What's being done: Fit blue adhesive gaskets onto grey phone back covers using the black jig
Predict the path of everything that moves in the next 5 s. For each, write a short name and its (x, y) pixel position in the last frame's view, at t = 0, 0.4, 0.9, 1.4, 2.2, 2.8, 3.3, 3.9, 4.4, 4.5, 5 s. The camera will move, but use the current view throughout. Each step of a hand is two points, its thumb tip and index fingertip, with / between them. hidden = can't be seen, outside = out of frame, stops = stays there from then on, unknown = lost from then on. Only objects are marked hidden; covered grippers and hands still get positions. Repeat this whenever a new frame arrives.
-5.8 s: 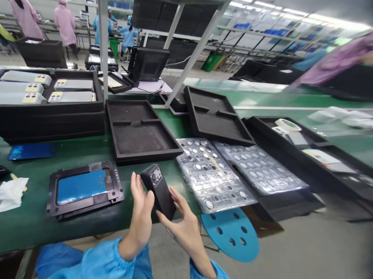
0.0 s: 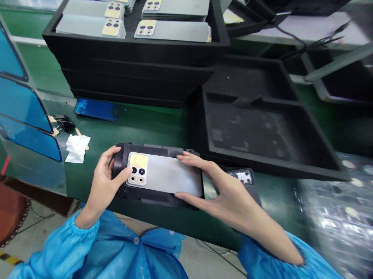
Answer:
grey phone back cover: (164, 175) (163, 175) (161, 174) (161, 174) (157, 172) (158, 168) (157, 169) (154, 169) (154, 170) (159, 171) hidden
left hand: (131, 167)/(119, 150) (130, 168)/(118, 151) (129, 168)/(117, 152) (130, 164)/(120, 147) (130, 162)/(114, 144) (127, 158)/(111, 140) (126, 158)/(110, 141) (125, 156)/(109, 141) (116, 176)/(111, 171) (121, 189)/(120, 189) unknown
right hand: (179, 189)/(179, 162) (178, 188)/(178, 173) (176, 187)/(176, 175) (175, 187)/(174, 175) (165, 202)/(160, 164) (177, 182)/(186, 160) (129, 213)/(143, 174) (176, 173)/(175, 156) (170, 158)/(171, 158) (178, 159)/(179, 162) unknown

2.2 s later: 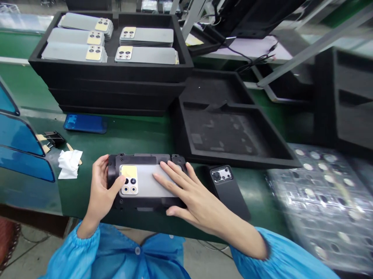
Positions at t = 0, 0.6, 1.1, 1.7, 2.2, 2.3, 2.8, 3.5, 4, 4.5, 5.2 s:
grey phone back cover: (150, 181) (150, 177) (150, 179) (147, 178) (147, 179) (151, 180) (235, 98) (197, 106) (237, 104) (226, 88) (169, 92)
blue adhesive gasket: hidden hidden hidden hidden hidden hidden hidden (185, 115) (191, 111) (198, 107) (164, 96)
left hand: (124, 174)/(108, 157) (121, 170)/(105, 154) (121, 171)/(103, 155) (119, 169)/(102, 156) (113, 191)/(107, 186) (118, 204)/(116, 203) unknown
right hand: (161, 209)/(152, 173) (168, 188)/(174, 166) (128, 226)/(138, 184) (168, 180)/(165, 163) (160, 167)/(161, 166) (167, 167)/(168, 170) unknown

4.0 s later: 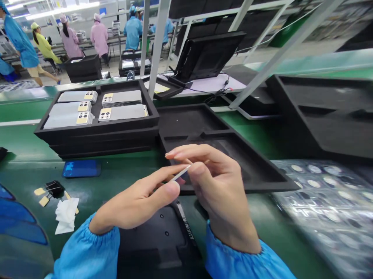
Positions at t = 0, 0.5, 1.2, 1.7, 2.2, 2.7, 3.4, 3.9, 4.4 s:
grey phone back cover: (180, 175) (152, 184) (135, 164) (97, 155) (103, 156) (101, 155) (117, 153) (138, 146) (136, 180)
blue adhesive gasket: (150, 184) (152, 184) (135, 164) (97, 155) (103, 156) (101, 155) (117, 153) (138, 146) (136, 180)
left hand: (186, 182)/(194, 166) (124, 170)/(174, 161) (119, 142)/(110, 166) (73, 132)/(70, 163) (85, 134)/(77, 165) (80, 134)/(75, 165) (108, 161)/(104, 193) (85, 192)/(82, 176) outside
right hand: (186, 164)/(174, 163) (201, 148)/(206, 141) (144, 165)/(163, 187) (127, 191)/(123, 196) (134, 191)/(133, 204) (133, 190)/(131, 203) (122, 201)/(134, 182) (145, 178)/(152, 166) (143, 187)/(140, 176)

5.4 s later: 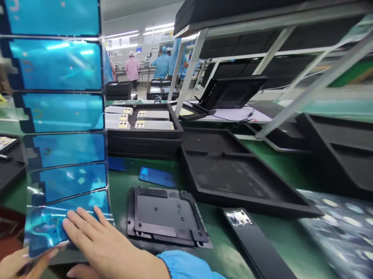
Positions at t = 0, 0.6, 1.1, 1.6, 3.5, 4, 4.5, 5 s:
blue adhesive gasket: (61, 229) (135, 197) (173, 204) (169, 204) (174, 198) hidden hidden hidden
clear strip of blue gaskets: (64, 115) (88, 150) (100, 167) stops
right hand: (66, 274)/(65, 223) (133, 197)/(121, 187) (178, 209)/(212, 193) (215, 220)/(222, 205) unknown

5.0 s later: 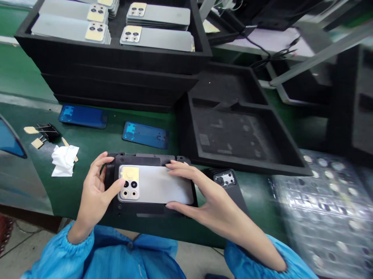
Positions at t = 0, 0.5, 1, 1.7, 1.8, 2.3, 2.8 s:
left hand: (124, 177)/(112, 161) (125, 178)/(115, 162) (124, 178)/(115, 169) (125, 176)/(111, 168) (124, 176)/(111, 168) (124, 177)/(111, 169) (123, 181)/(116, 171)
right hand: (168, 198)/(166, 175) (167, 198)/(165, 171) (166, 199)/(158, 170) (183, 184)/(179, 169) (180, 191)/(180, 171) (126, 212)/(138, 182) (173, 186)/(169, 169)

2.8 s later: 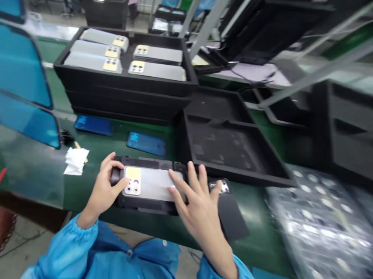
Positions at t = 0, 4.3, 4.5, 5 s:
grey phone back cover: (153, 184) (141, 101) (146, 106) (145, 106)
left hand: (127, 179)/(122, 171) (122, 42)/(165, 67) (119, 53)/(177, 74) (120, 59)/(171, 76)
right hand: (170, 185)/(167, 172) (174, 137)/(167, 147) (167, 149)/(167, 161) (165, 149)/(160, 160)

